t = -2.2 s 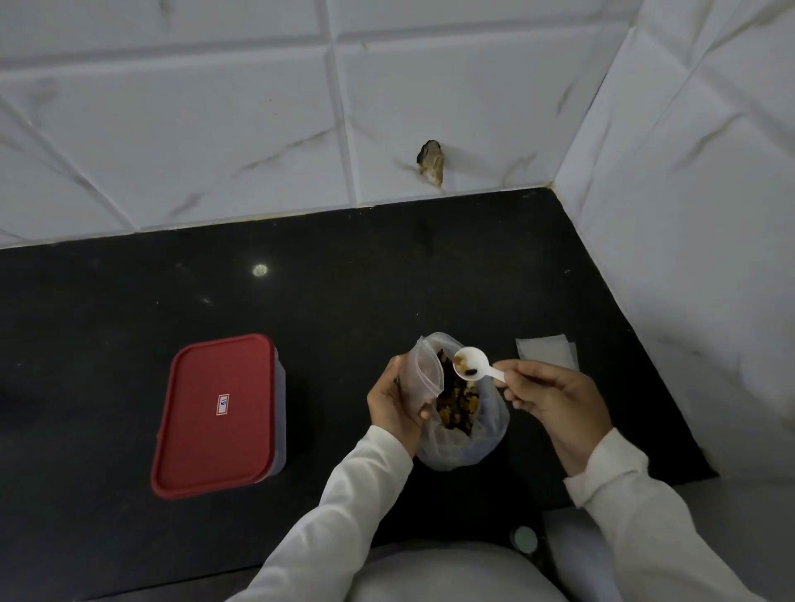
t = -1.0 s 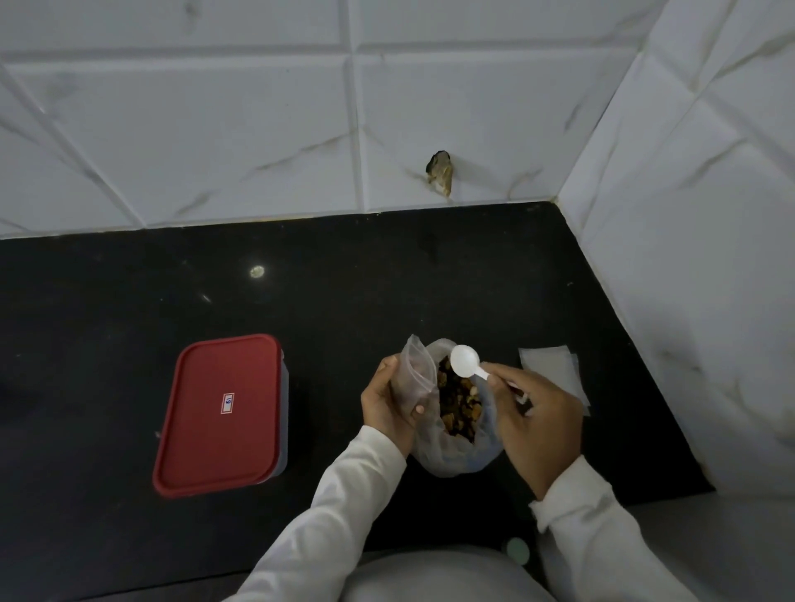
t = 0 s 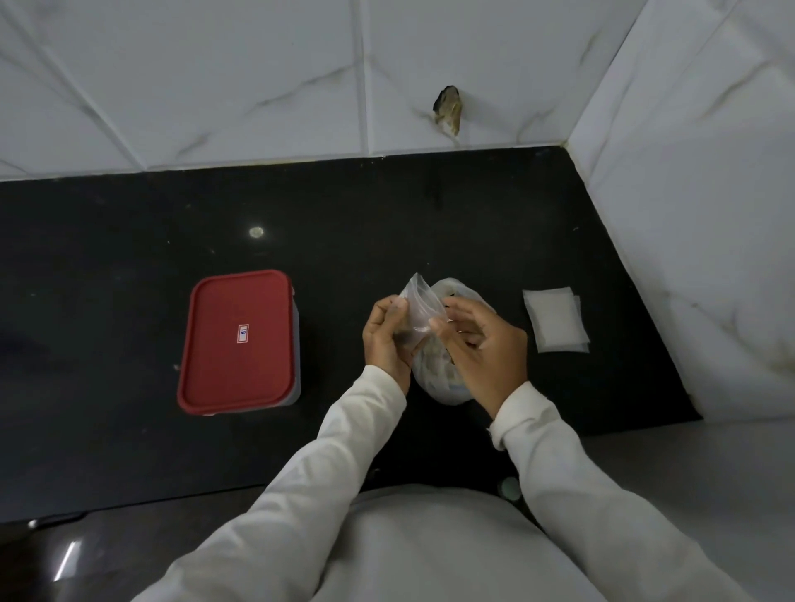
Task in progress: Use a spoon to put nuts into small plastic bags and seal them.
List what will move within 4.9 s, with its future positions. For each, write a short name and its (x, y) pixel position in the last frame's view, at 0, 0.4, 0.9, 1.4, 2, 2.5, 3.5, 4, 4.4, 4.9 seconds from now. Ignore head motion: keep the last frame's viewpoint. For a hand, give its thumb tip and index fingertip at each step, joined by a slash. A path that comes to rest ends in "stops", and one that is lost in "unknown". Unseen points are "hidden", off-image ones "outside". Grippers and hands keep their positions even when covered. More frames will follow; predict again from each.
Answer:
small clear zip bag: (417, 310) (411, 283) (410, 270) (404, 249) (402, 254) (394, 260) (372, 241) (371, 263) (373, 260) (365, 258)
left hand: (409, 301)/(411, 306) (410, 289)/(409, 286) (398, 251)/(398, 247) (405, 235)/(398, 232) (398, 234)/(393, 238) (377, 233)/(378, 236) (349, 238)/(348, 237) (349, 259)/(349, 257) (361, 241)/(352, 234) (558, 274)/(553, 266)
right hand: (434, 320)/(442, 299) (438, 287)/(440, 272) (420, 243)/(425, 225) (415, 232)/(427, 213) (418, 230)/(414, 229) (415, 235)/(413, 238) (387, 231)/(387, 232) (383, 257)/(387, 259) (397, 241)/(396, 239) (573, 298)/(574, 290)

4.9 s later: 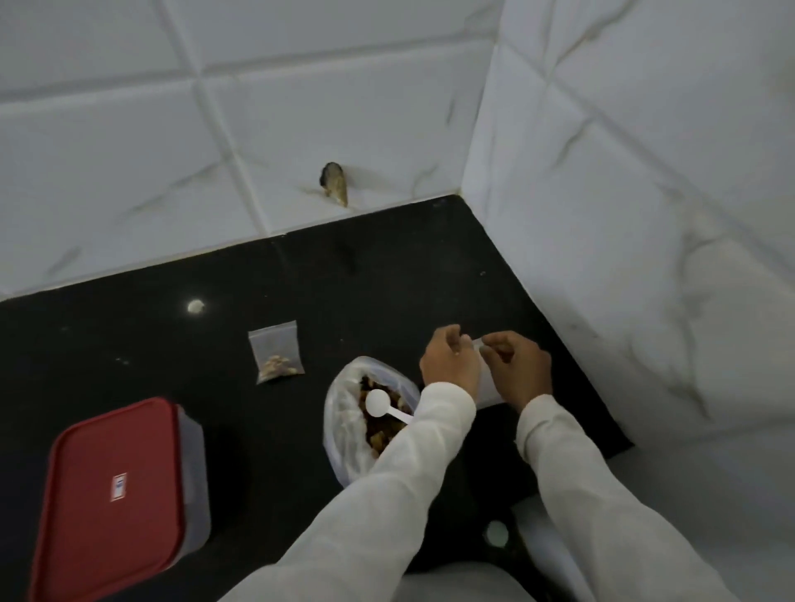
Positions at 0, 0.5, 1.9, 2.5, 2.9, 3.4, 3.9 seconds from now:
small clear zip bag: (486, 370) (468, 364) (286, 337) (285, 352) (281, 352) (298, 383) (306, 394)
left hand: (461, 336)/(457, 325) (466, 356)/(452, 346) (271, 328)/(267, 329) (267, 359)/(252, 333) (225, 345)/(267, 334) (272, 361)/(293, 362) (294, 381)/(313, 377)
right hand: (485, 352)/(486, 342) (485, 366)/(491, 353) (273, 341)/(275, 339) (293, 356)/(298, 333) (282, 355)/(283, 347) (272, 402)/(296, 383) (392, 414)/(397, 411)

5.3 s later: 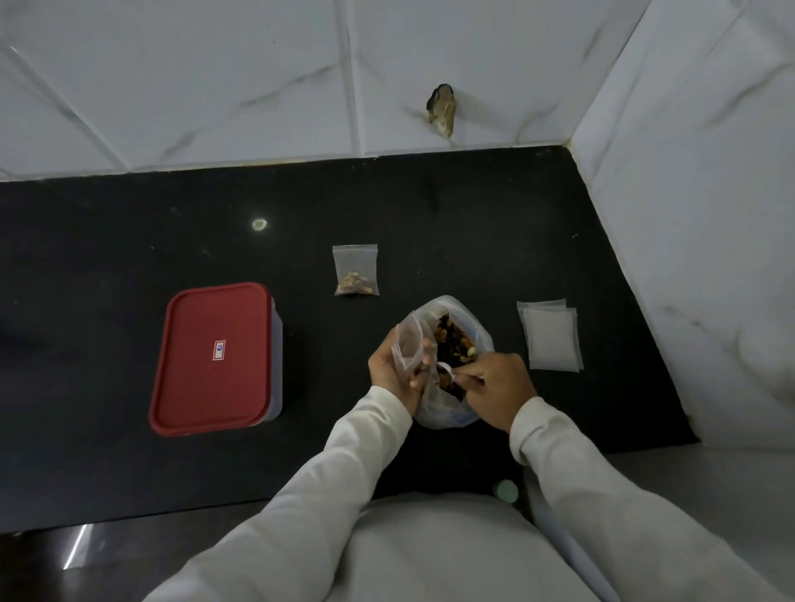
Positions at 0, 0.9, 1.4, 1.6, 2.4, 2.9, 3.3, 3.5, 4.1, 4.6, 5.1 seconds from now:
white plastic measuring spoon: (450, 374) (469, 345) (430, 313) (430, 316) (409, 296) (468, 358) (446, 364) (445, 371) (445, 381) (471, 357) (439, 309)
small clear zip bag: (410, 349) (404, 333) (402, 327) (402, 328) (405, 312) (397, 333) (408, 340) (404, 339) (402, 337) (401, 333) (405, 330)
left hand: (404, 332)/(423, 335) (398, 319)/(414, 321) (395, 309)/(410, 309) (390, 311)/(408, 307) (399, 293)/(423, 299) (391, 321)/(409, 323) (399, 326)/(411, 331) (397, 329)/(403, 338) (396, 325)/(402, 335) (391, 318)/(408, 320) (402, 314)/(416, 316)
right hand: (466, 385)/(462, 393) (488, 348)/(476, 346) (449, 311)/(438, 316) (445, 309)/(437, 313) (437, 328)/(426, 302) (483, 360)/(474, 363) (467, 385)/(452, 381) (457, 375)/(446, 381) (459, 378)/(449, 380) (489, 359)/(478, 357) (459, 311)/(445, 306)

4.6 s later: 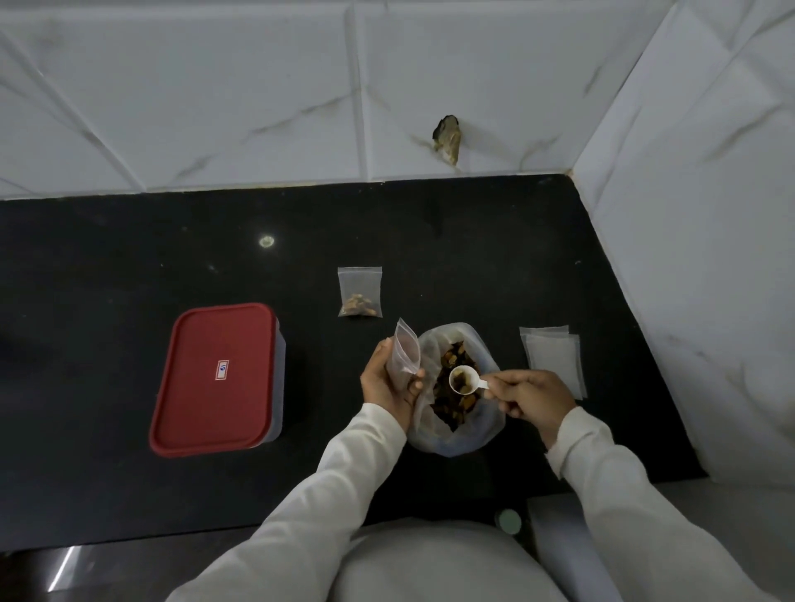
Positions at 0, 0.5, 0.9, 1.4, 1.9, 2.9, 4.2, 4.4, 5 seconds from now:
white plastic measuring spoon: (473, 382) (440, 336) (419, 345) (410, 332) (442, 331) (456, 394) (451, 338) (444, 342) (418, 338)
small clear zip bag: (404, 356) (408, 354) (405, 348) (405, 340) (413, 341) (418, 357) (418, 355) stops
left hand: (394, 341)/(411, 343) (405, 338)/(418, 340) (395, 333)/(407, 337) (397, 324)/(415, 327) (404, 324)/(421, 327) (407, 345)/(418, 352) (411, 336)/(425, 341) (408, 336)/(425, 339) (410, 333)/(432, 341)
right hand: (492, 386)/(480, 383) (461, 337)/(448, 331) (433, 339)/(422, 339) (440, 374)/(425, 338) (466, 338)/(453, 319) (476, 416)/(466, 421) (476, 346)/(459, 338) (464, 343)/(446, 336) (452, 380)/(441, 345)

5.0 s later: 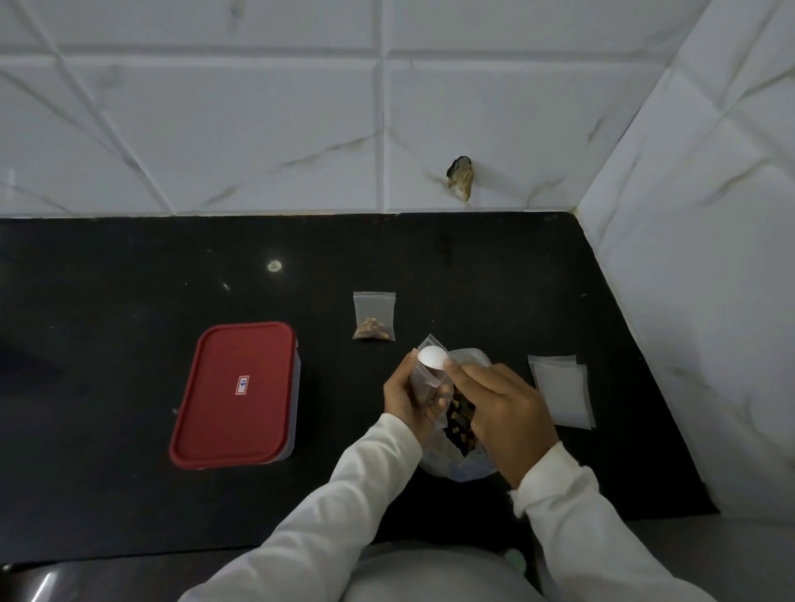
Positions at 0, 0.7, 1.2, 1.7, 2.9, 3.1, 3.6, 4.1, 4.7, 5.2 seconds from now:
white plastic measuring spoon: (436, 359) (494, 407) (474, 409) stops
small clear zip bag: (429, 372) (415, 370) (407, 357) (400, 337) (399, 285) (397, 286) (398, 298) (386, 306) (370, 309) (378, 326)
left hand: (423, 356)/(444, 364) (408, 356)/(422, 359) (392, 346)/(401, 349) (384, 329)/(389, 334) (403, 260)/(404, 256) (393, 262)/(395, 270) (375, 274)/(384, 275) (384, 282)/(379, 283) (355, 296)/(356, 298) (357, 318)/(360, 314)
right hand: (465, 402)/(456, 368) (509, 414)/(499, 405) (439, 382)/(438, 356) (425, 327)/(422, 325) (420, 253)/(413, 254) (415, 257)/(413, 257) (421, 273)/(414, 275) (406, 274)/(401, 282) (386, 298)/(386, 300) (396, 315)/(395, 319)

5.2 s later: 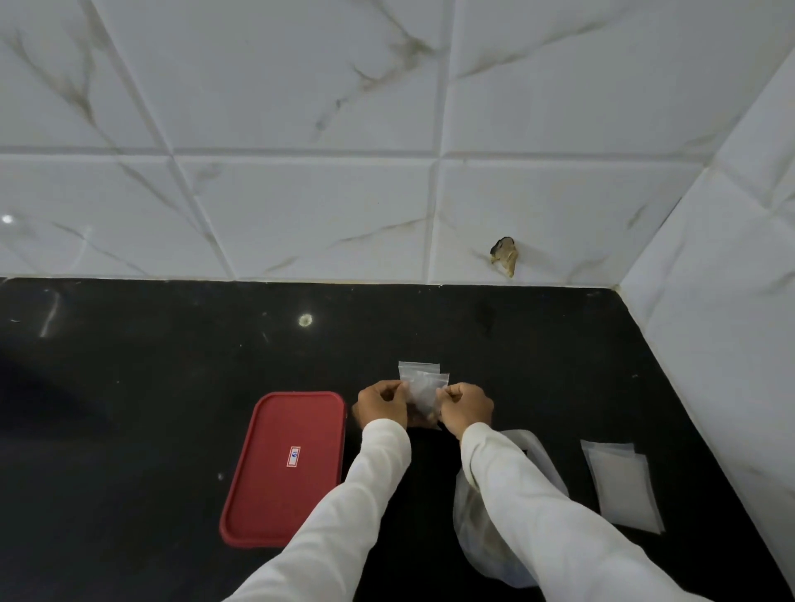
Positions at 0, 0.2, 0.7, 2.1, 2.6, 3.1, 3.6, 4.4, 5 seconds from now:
small clear zip bag: (626, 490) (626, 490) (626, 490) (630, 486) (656, 436) (522, 394) (443, 375) (420, 385) (445, 371)
left hand: (404, 390)/(407, 386) (400, 391)/(403, 388) (399, 394)/(393, 385) (615, 486)/(593, 460) (639, 425)/(609, 388) (504, 379)/(501, 384) (442, 379)/(442, 376) (411, 371)/(413, 363) (403, 357)/(420, 354)
right hand: (442, 389)/(441, 393) (440, 388)/(440, 391) (452, 387)/(455, 384) (638, 489)/(651, 476) (669, 439)/(668, 428) (526, 363)/(528, 370) (444, 363)/(443, 363) (429, 371)/(440, 364) (457, 359)/(457, 349)

